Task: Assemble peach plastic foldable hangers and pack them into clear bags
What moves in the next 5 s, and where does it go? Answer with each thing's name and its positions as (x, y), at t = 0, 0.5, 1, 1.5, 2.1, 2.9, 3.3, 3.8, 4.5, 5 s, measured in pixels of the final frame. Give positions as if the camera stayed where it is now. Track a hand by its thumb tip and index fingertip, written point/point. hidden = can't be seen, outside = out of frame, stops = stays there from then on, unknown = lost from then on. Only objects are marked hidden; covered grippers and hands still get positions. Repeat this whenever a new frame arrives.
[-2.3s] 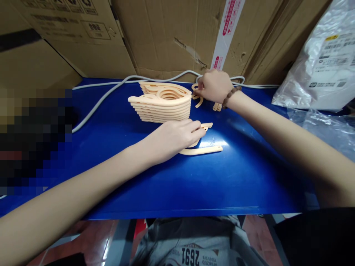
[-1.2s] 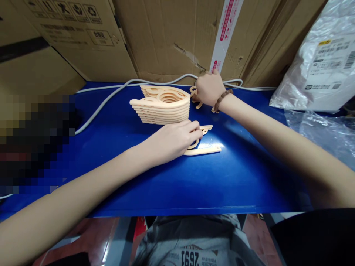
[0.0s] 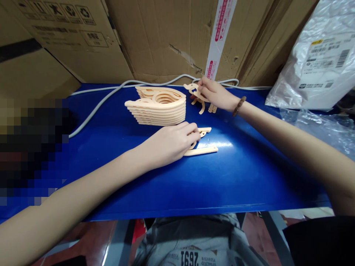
small peach hanger clip: (194, 89) (199, 82) (193, 78) (193, 81) (219, 80) (226, 131) (226, 134) (223, 139) (227, 140) (223, 139)
left hand: (193, 139)/(199, 140) (186, 136)/(196, 143) (191, 136)/(195, 143) (193, 138)/(197, 142) (190, 133)/(199, 138) (205, 156)/(204, 147) (207, 155)/(203, 151) (208, 150)/(204, 150) (207, 149)/(208, 147) (207, 148)/(207, 148)
right hand: (199, 86)/(196, 90) (202, 88)/(200, 85) (193, 87)/(194, 82) (196, 84)/(195, 82) (220, 89)/(222, 86) (227, 135)/(220, 138) (228, 136)/(228, 144) (223, 140)/(227, 150) (220, 145)/(215, 148) (221, 145)/(218, 142)

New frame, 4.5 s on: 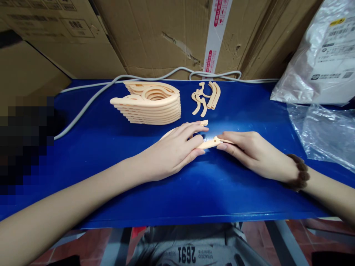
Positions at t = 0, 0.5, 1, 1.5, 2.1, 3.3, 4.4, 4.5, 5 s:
small peach hanger clip: (225, 140) (221, 139) (225, 137) (225, 141) (224, 145) (224, 147) (227, 151) stops
left hand: (203, 150)/(205, 148) (203, 150)/(204, 149) (204, 149)/(206, 144) (204, 152)/(204, 150) (204, 154)/(203, 152) (204, 155)/(202, 156) (204, 158)/(200, 160) stops
right hand: (217, 146)/(212, 149) (219, 146)/(216, 142) (216, 141)/(216, 148) (216, 145)/(225, 153) (219, 149)/(226, 152) (217, 149)/(228, 148) (213, 155)/(227, 153) stops

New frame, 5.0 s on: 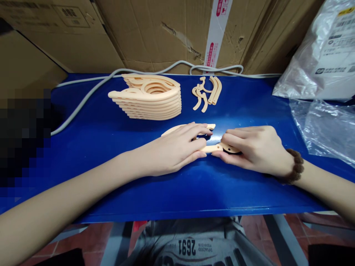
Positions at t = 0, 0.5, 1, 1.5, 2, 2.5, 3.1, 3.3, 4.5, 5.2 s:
peach foldable hanger: (194, 140) (195, 141) (195, 146) (198, 145) (198, 145) (198, 145) (197, 149) (198, 149) (199, 140) (201, 140)
small peach hanger clip: (229, 149) (231, 153) (232, 167) (229, 141) (224, 139) (224, 141) (207, 155) (205, 155) hidden (220, 137)
left hand: (206, 154)/(203, 156) (207, 158)/(202, 159) (195, 140)/(205, 137) (200, 141)/(204, 125) (200, 141)/(204, 125) (201, 141)/(205, 126) (200, 137)/(204, 125) (199, 133)/(203, 126) (187, 126)/(202, 122) (191, 129)/(205, 124)
right hand: (215, 152)/(230, 151) (215, 155)/(232, 156) (216, 189)/(230, 168) (212, 172)/(227, 165) (214, 170)/(225, 165) (219, 154)/(230, 150) (210, 190)/(209, 168) (213, 183)/(208, 169) (228, 151)/(214, 154) (225, 142)/(216, 136)

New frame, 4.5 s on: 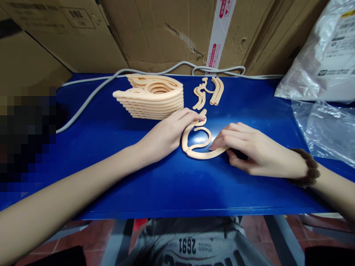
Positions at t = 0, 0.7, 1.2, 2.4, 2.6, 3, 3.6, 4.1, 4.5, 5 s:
peach foldable hanger: (201, 140) (203, 140) (207, 143) (210, 136) (210, 120) (153, 69) (152, 81) stops
small peach hanger clip: hidden (221, 138) (214, 127) (192, 141) (190, 129) hidden hidden hidden hidden hidden
left hand: (189, 126)/(204, 123) (193, 129)/(207, 124) (191, 140)/(209, 126) (203, 150)/(214, 118) (199, 138)/(212, 94) (140, 86)/(145, 38) (143, 93)/(147, 58) (146, 100)/(149, 61) (146, 101)/(149, 61) (141, 101)/(146, 57)
right hand: (230, 152)/(215, 154) (226, 143)/(218, 137) (218, 161)/(208, 119) (223, 157)/(218, 107) (256, 143)/(241, 89) (220, 158)/(206, 131) (218, 160)/(206, 135) stops

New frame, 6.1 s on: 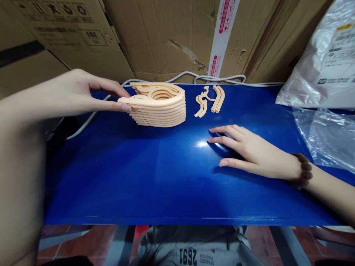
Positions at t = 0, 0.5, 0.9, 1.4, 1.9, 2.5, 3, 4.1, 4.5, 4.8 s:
peach hanger hook: (210, 95) (210, 95) (210, 95) (210, 95) (210, 95) (210, 95) (210, 95) (210, 95) (213, 109) (216, 113)
peach curved hanger arm: (217, 99) (217, 99) (217, 99) (217, 99) (217, 99) (217, 99) (217, 99) (215, 100) (220, 114) (228, 121)
peach curved hanger arm: (221, 99) (221, 99) (221, 99) (221, 99) (221, 99) (221, 99) (221, 99) (220, 100) (226, 113) (233, 120)
small peach hanger clip: (204, 106) (204, 106) (204, 106) (204, 106) (204, 106) (204, 106) (204, 106) (204, 106) (207, 113) (210, 114)
left hand: (129, 109)/(126, 101) (129, 84)/(128, 75) (141, 92)/(140, 84) (139, 93)/(138, 82) (140, 90)/(137, 79) (144, 89)/(134, 77) unknown
right hand: (219, 166)/(208, 143) (219, 166)/(207, 143) (219, 165)/(208, 143) (219, 165)/(208, 143) (219, 165)/(208, 143) (219, 166)/(209, 143) (219, 155)/(212, 134) (203, 117)/(199, 100) (213, 129)/(207, 113) (221, 129)/(216, 115)

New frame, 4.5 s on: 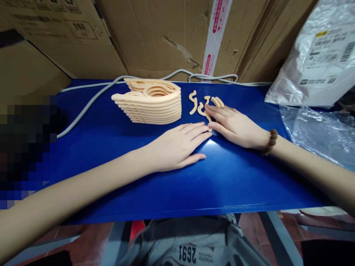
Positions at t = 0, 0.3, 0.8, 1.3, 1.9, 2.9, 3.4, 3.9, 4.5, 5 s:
peach hanger hook: (208, 106) (211, 109) (217, 120) (210, 117) (215, 108) (208, 118) (210, 117) (208, 114) (212, 109) (219, 111)
peach curved hanger arm: (215, 110) (222, 117) (223, 140) (218, 142) (208, 152) (195, 152) (189, 147) (186, 143) (187, 142) (190, 136)
peach curved hanger arm: (220, 110) (227, 116) (227, 140) (222, 144) (219, 152) (219, 152) (236, 143) (230, 142) stops
small peach hanger clip: (202, 110) (205, 111) (203, 103) (201, 104) stops
left hand: (206, 156)/(210, 135) (215, 149)/(214, 129) (207, 131)/(210, 116) (220, 168)/(218, 155) (215, 181)/(220, 154) (208, 158)/(211, 144) (199, 144)/(195, 141) (191, 141)/(187, 140) (197, 139)/(190, 141) (194, 135)/(192, 133)
right hand: (208, 125)/(202, 110) (216, 125)/(211, 112) (219, 127)/(209, 124) (218, 113)/(212, 113) (219, 114)/(223, 118) (215, 123)/(215, 127) (216, 122)/(217, 127) (215, 121)/(215, 125) (214, 116)/(216, 120) (215, 121)/(220, 115)

